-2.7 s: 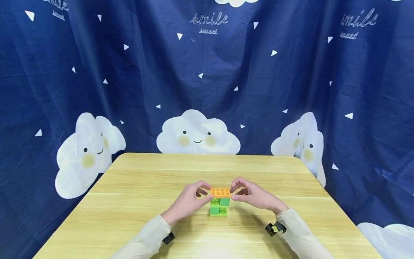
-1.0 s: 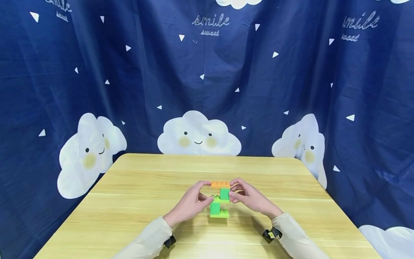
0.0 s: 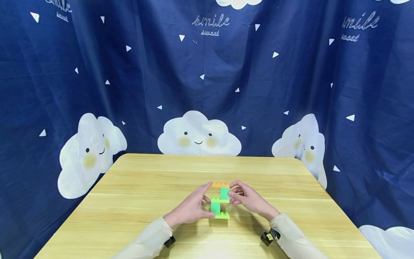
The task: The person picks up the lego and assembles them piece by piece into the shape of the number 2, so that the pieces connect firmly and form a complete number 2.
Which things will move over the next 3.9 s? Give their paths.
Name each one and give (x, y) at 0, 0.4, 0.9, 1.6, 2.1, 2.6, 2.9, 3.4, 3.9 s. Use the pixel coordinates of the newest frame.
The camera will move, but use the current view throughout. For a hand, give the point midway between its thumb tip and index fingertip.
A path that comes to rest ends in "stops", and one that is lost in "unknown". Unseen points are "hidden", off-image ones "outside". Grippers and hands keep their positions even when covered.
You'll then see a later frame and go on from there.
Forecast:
right hand: (228, 192) (227, 194) (226, 196) (225, 200) stops

